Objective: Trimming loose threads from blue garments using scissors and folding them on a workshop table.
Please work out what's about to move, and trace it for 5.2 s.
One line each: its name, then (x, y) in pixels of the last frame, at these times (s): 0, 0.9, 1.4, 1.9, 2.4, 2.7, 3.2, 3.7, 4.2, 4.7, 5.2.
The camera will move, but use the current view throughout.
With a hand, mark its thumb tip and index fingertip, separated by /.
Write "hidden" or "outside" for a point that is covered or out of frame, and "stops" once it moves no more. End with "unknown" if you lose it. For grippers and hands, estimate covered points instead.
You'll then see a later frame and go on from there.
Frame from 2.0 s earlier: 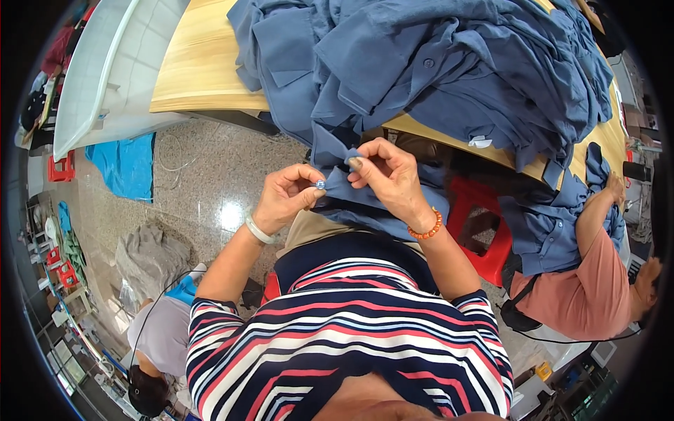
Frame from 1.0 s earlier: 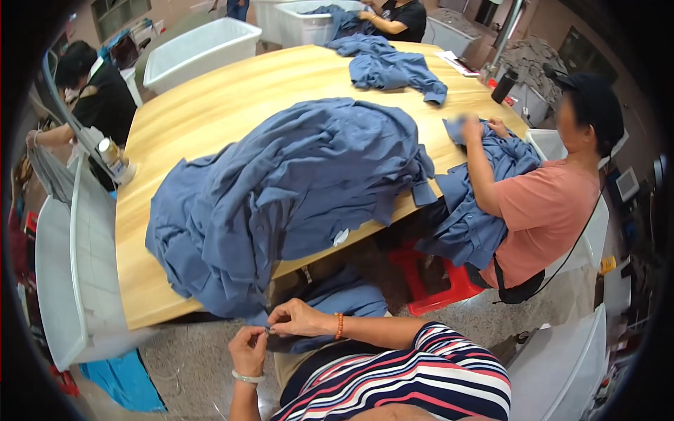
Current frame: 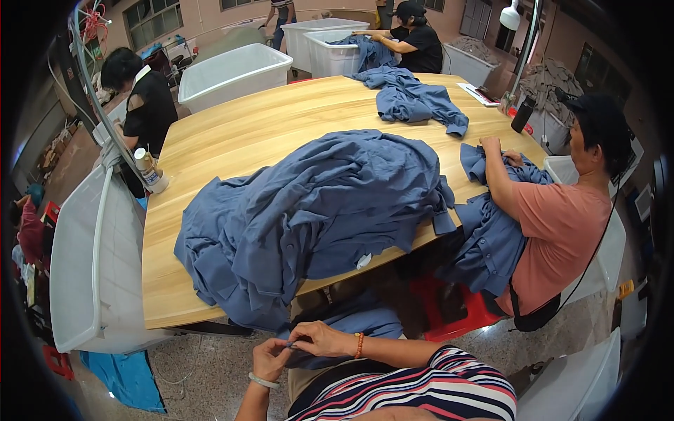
blue button-up shirt: (353, 324) (355, 321) (355, 321) (356, 326) (352, 329) (317, 342) (340, 346) (340, 346) (340, 346) hidden hidden
blue button-up shirt: (300, 193) (300, 193) (300, 193) (300, 193) (300, 193) (300, 193) (300, 193) (284, 177) outside (336, 347) (342, 336)
left hand: (290, 349)/(289, 344) (286, 346)/(284, 339) (285, 344)/(281, 338) (283, 344)/(278, 341) (283, 349)/(277, 345) (223, 368)/(216, 366) (277, 289)/(262, 269) (155, 213)/(160, 209) (62, 343)/(48, 338) (302, 374)/(292, 364) (300, 376)/(300, 368)
right hand: (298, 345)/(295, 340) (295, 343)/(289, 336) (295, 342)/(288, 337) (293, 340)/(289, 337) (290, 345)/(288, 338) (352, 334)/(346, 318) (394, 198)/(403, 171) (429, 97)/(425, 89) (603, 180)/(605, 173) (364, 314)/(360, 311) (314, 358)/(314, 354)

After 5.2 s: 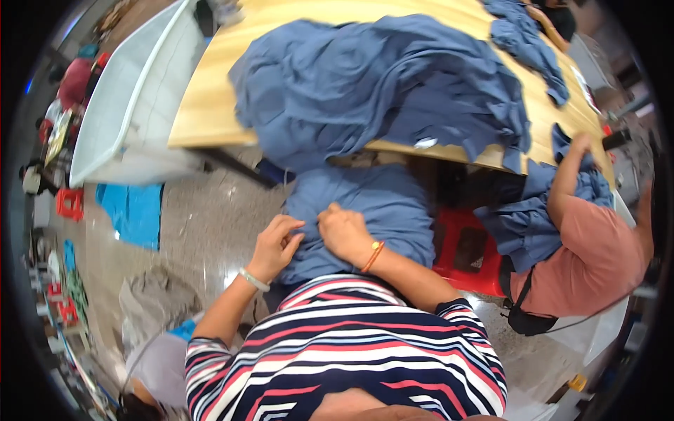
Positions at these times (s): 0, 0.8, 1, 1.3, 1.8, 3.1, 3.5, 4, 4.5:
blue button-up shirt: (363, 216) (376, 218) (380, 216) (364, 229) (341, 230) (349, 220) (382, 205) (386, 208) (378, 207)
left hand: (301, 238)/(306, 230) (307, 209)/(309, 199) (305, 207)/(307, 195) (299, 208)/(307, 198) (314, 212)/(312, 210) (312, 192)/(314, 194) (311, 194)/(312, 192) (311, 193)/(311, 194) (316, 195)/(313, 183)
right hand: (324, 226)/(326, 222) (314, 212)/(316, 202) (314, 207)/(313, 200) (314, 196)/(314, 196) (327, 199)/(323, 204) (333, 182)/(336, 179) (322, 183)/(324, 182) (323, 192)/(325, 187) (325, 197)/(327, 190)

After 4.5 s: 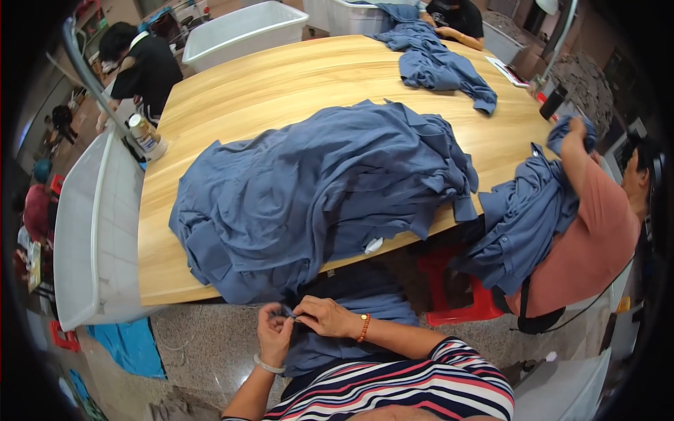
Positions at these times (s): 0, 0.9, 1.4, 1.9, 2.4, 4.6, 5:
blue button-up shirt: (353, 310) (328, 328) (326, 334) (328, 335) (326, 337) (327, 330) (327, 325)
left hand: (293, 318)/(286, 309) (305, 330)/(307, 327) (309, 323)/(308, 320) (289, 320)/(290, 318) (281, 329)/(280, 320) (285, 330)/(279, 323) (284, 334)/(280, 326)
right hand: (302, 321)/(300, 313) (315, 331)/(316, 327) (314, 319)/(315, 317) (308, 316)/(314, 312) (292, 324)/(287, 318) stops

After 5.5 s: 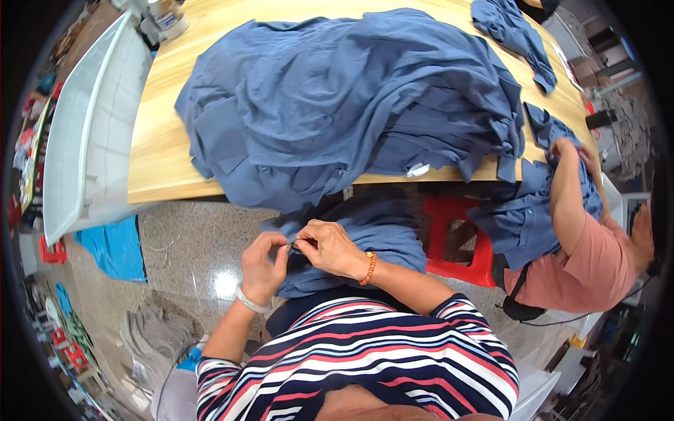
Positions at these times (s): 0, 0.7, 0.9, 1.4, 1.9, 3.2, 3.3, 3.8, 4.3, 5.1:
blue button-up shirt: (358, 244) (332, 253) (328, 255) (320, 258) (320, 259) (366, 235) (368, 231) (374, 235) (373, 235) (364, 243)
left hand: (287, 248)/(286, 242) (271, 236)/(278, 230) (271, 236)/(276, 233) (270, 230)/(270, 220) (297, 258)/(300, 244) (274, 247)/(270, 249) (271, 245)/(266, 239) (272, 247)/(270, 241) (277, 248)/(276, 244) (279, 243)/(279, 238)
right hand: (299, 243)/(302, 240) (314, 222)/(314, 213) (287, 234)/(278, 221) (286, 230)/(289, 227) (285, 216)/(285, 216) (284, 253)/(283, 245) (285, 253)/(283, 245) (286, 250)/(283, 240) (290, 253)/(294, 248) (294, 237)/(296, 234)

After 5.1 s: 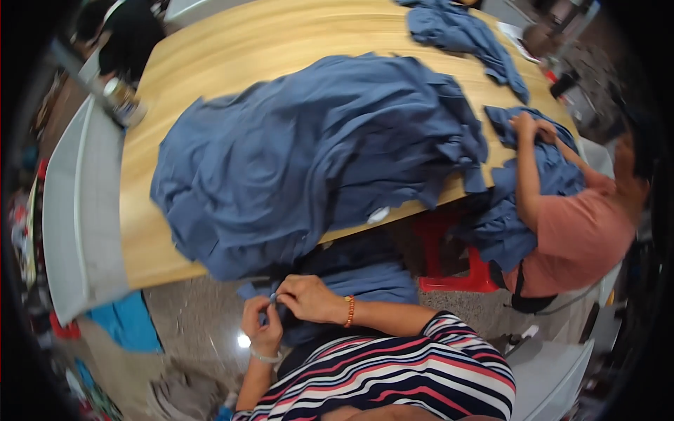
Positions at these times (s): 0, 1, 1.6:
blue button-up shirt: (348, 289) (346, 274) (316, 305)
left hand: (270, 305)/(267, 301) (257, 299)/(254, 294) (202, 339)/(198, 333)
right hand: (281, 298)/(282, 294) (268, 301)/(270, 297) (359, 308)/(344, 294)

